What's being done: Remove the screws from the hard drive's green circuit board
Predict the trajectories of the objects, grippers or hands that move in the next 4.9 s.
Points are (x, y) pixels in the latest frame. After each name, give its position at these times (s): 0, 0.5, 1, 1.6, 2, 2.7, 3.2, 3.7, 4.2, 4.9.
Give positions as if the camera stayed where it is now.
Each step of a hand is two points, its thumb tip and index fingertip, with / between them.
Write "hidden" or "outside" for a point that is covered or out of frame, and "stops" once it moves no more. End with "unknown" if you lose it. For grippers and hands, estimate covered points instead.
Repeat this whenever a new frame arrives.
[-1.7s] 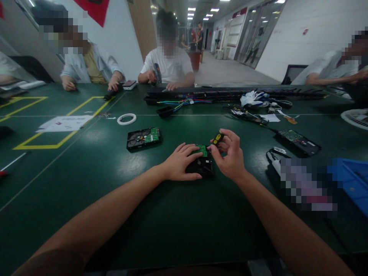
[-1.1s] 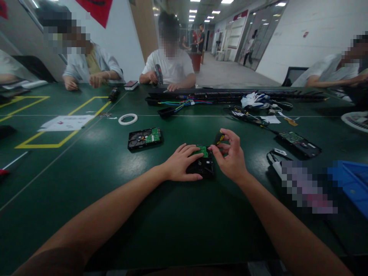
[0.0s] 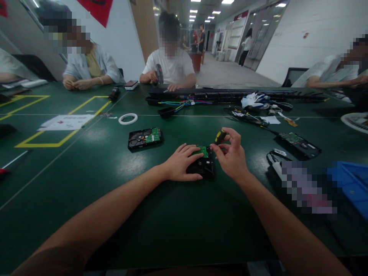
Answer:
right hand: (214, 146)/(222, 128) (215, 147)/(222, 127) (213, 146)/(222, 127) (216, 146)/(222, 126) (214, 145)/(223, 129) (214, 146)/(221, 128) (214, 146)/(219, 127) (213, 147)/(218, 130) (213, 146)/(215, 130) (217, 143)/(218, 127)

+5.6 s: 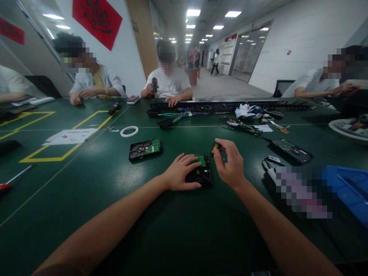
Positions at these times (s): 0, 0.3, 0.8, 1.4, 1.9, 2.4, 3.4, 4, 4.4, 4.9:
left hand: (200, 187)/(203, 164) (199, 187)/(202, 163) (199, 186)/(202, 164) (199, 187)/(203, 164) (199, 186)/(202, 164) (199, 190)/(203, 164) (199, 186)/(202, 162) (200, 186)/(203, 162) (199, 185)/(203, 162) (198, 178)/(202, 163)

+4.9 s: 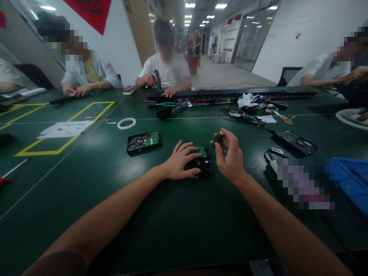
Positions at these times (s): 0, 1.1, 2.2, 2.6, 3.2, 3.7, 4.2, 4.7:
left hand: (198, 171)/(202, 155) (198, 172)/(202, 156) (196, 159)/(194, 139) (200, 171)/(202, 152) (200, 175)/(203, 156) stops

